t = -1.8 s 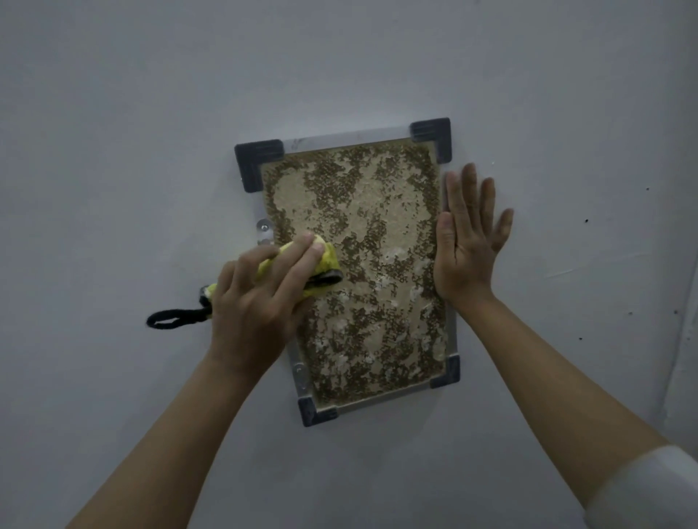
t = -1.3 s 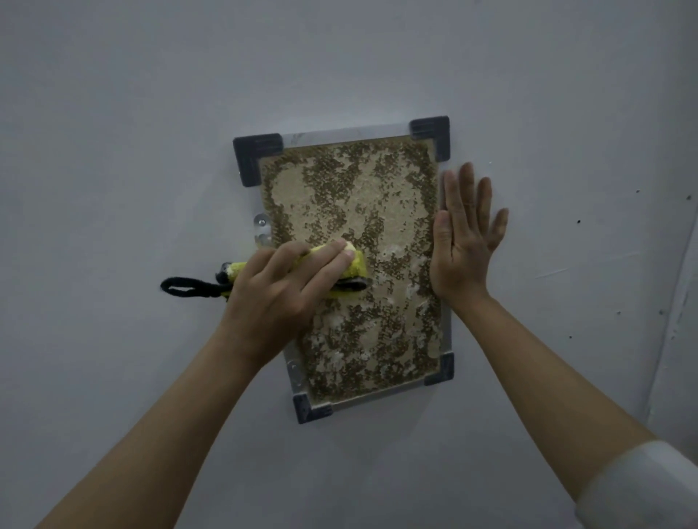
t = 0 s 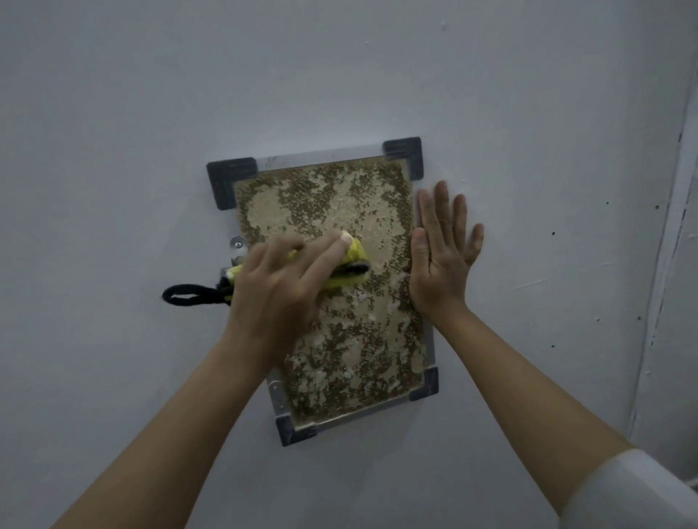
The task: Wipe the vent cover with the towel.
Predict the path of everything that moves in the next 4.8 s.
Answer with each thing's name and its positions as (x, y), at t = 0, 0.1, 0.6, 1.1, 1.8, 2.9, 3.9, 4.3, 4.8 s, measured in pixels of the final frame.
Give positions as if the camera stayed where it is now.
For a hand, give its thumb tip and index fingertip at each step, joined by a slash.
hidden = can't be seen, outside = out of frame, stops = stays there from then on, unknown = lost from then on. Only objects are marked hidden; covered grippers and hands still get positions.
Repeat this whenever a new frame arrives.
rolled yellow towel with black trim: (297, 272) (307, 258) (329, 285) (339, 271) (342, 264) (345, 293) (358, 263) (367, 308) (321, 282)
left hand: (330, 275)/(336, 235) (336, 264)/(343, 220) (355, 283)/(375, 260) (361, 273)/(384, 248) (366, 261)/(386, 239) (370, 291)/(390, 280) (382, 260)/(397, 237) (388, 306)/(406, 300) (346, 291)/(370, 265)

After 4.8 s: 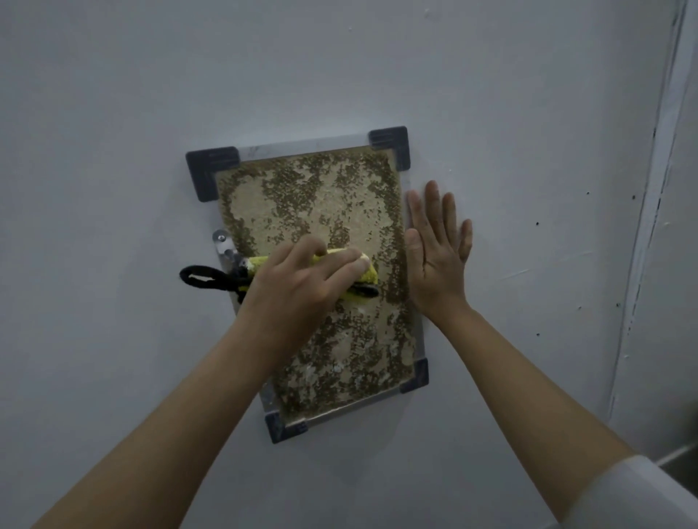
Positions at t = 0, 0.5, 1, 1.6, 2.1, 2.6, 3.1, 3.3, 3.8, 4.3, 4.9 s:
rolled yellow towel with black trim: (309, 276) (226, 289) (314, 307) (317, 304) (225, 319) (205, 313) (223, 355) (223, 320) (219, 344) (238, 377) (253, 359)
left hand: (334, 284)/(358, 257) (253, 278)/(265, 243) (342, 300)/(358, 287) (344, 297)/(361, 284) (246, 300)/(272, 274) (220, 296)/(238, 260) (247, 335)/(267, 311) (231, 311)/(256, 272) (240, 328)/(257, 296) (265, 360)/(282, 337) (282, 341)/(302, 320)
right hand: (411, 226)/(418, 187) (412, 231)/(421, 197) (413, 231)/(420, 198) stops

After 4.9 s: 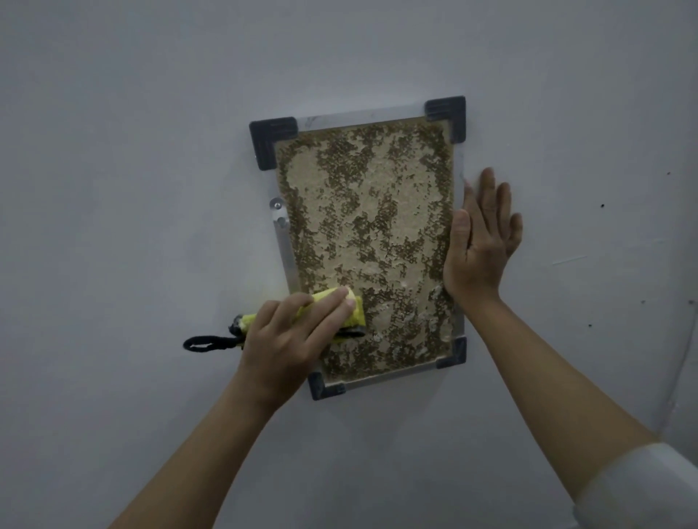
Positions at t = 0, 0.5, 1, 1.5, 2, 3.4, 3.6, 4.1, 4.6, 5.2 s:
rolled yellow towel with black trim: (301, 320) (312, 318) (315, 321) (282, 323) (330, 307) (347, 327) (325, 306) (356, 319) (371, 309) (377, 313)
left hand: (328, 305)/(348, 288) (343, 306)/(362, 289) (346, 309)/(361, 291) (304, 305)/(325, 289) (353, 296)/(370, 279) (374, 323)/(391, 313) (361, 292)/(370, 279) (388, 311)/(400, 304) (400, 300)/(413, 289) (406, 303)/(420, 293)

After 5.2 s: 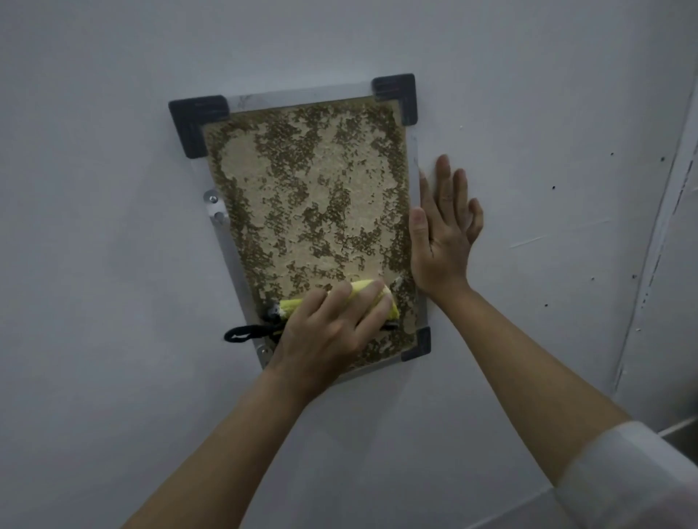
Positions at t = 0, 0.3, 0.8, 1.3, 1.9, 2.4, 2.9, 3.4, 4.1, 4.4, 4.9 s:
rolled yellow towel with black trim: (337, 311) (332, 272) (333, 301) (371, 303) (366, 301) (368, 281) (373, 275) (375, 307) (376, 365) (410, 399) (441, 316)
left hand: (366, 298)/(380, 286) (353, 251)/(370, 236) (360, 285)/(373, 271) (404, 292)/(411, 287) (402, 293)/(406, 287) (399, 266)/(409, 260) (402, 259)/(414, 250) (399, 299)/(412, 292) (381, 308)/(367, 282) (398, 356)/(410, 328) (258, 278)/(238, 241)
right hand: (418, 204)/(426, 164) (415, 213)/(425, 172) (413, 213)/(425, 172) (410, 212)/(421, 171) (412, 211)/(422, 172) (413, 213)/(419, 174) (420, 214)/(422, 175) (420, 218)/(422, 176) (378, 316)/(371, 266) (396, 347)/(390, 296) (421, 296)/(431, 264)

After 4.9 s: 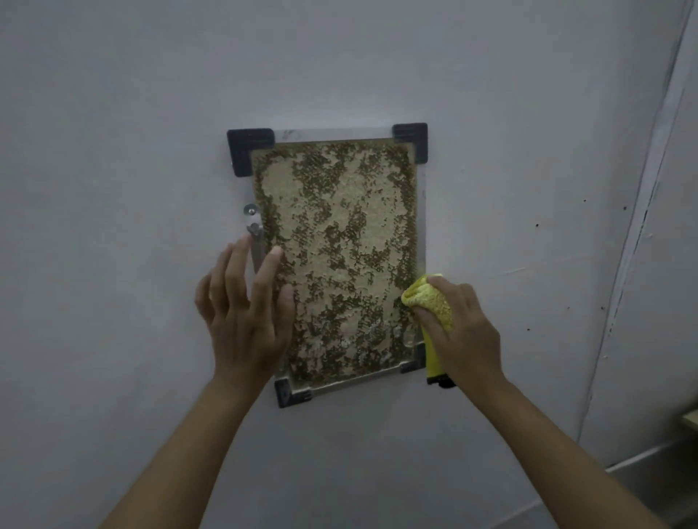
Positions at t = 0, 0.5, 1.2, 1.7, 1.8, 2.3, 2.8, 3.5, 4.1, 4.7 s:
rolled yellow towel with black trim: (434, 327) (435, 359) (427, 370) (425, 371) (421, 369) (415, 358) (420, 359) (397, 342) (386, 345) (376, 355)
left hand: (283, 280)/(270, 248) (271, 281)/(262, 247) (271, 283)/(260, 244) (269, 284)/(258, 244) (269, 285)/(258, 245) (269, 285)/(256, 245) (268, 285)/(248, 247) (266, 284)/(247, 245) (266, 294)/(249, 255) (266, 295)/(249, 256)
right hand: (417, 309)/(427, 281) (418, 349)/(417, 322) (407, 351)/(406, 326) (409, 364)/(403, 333) (403, 350)/(403, 324) (399, 349)/(398, 311) (404, 351)/(404, 316) (377, 336)/(376, 300) (368, 341)/(360, 306) (360, 344)/(346, 320)

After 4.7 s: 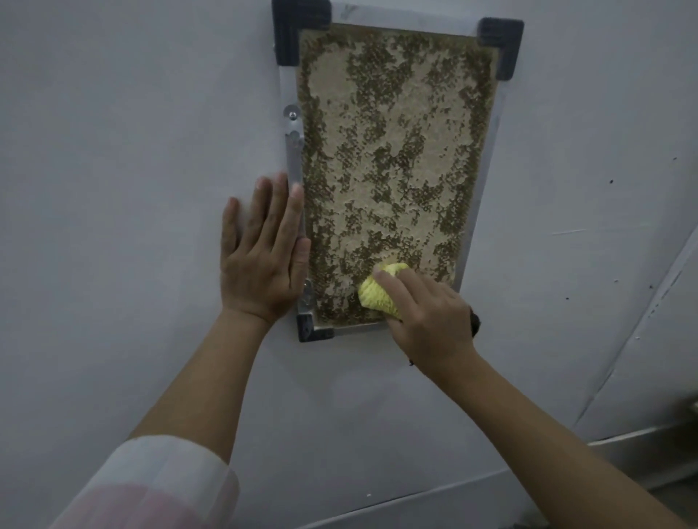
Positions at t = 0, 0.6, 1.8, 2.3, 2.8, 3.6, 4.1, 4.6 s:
rolled yellow towel with black trim: (412, 309) (405, 307) (387, 322) (373, 313) (369, 324) (432, 339) (444, 334) (449, 317)
right hand: (394, 294)/(383, 267) (390, 299)/(377, 268) (362, 318)/(345, 301) (350, 301)/(333, 292) (344, 313)/(330, 305) (414, 333)/(401, 309) (426, 322)/(415, 300) (436, 310)/(432, 277)

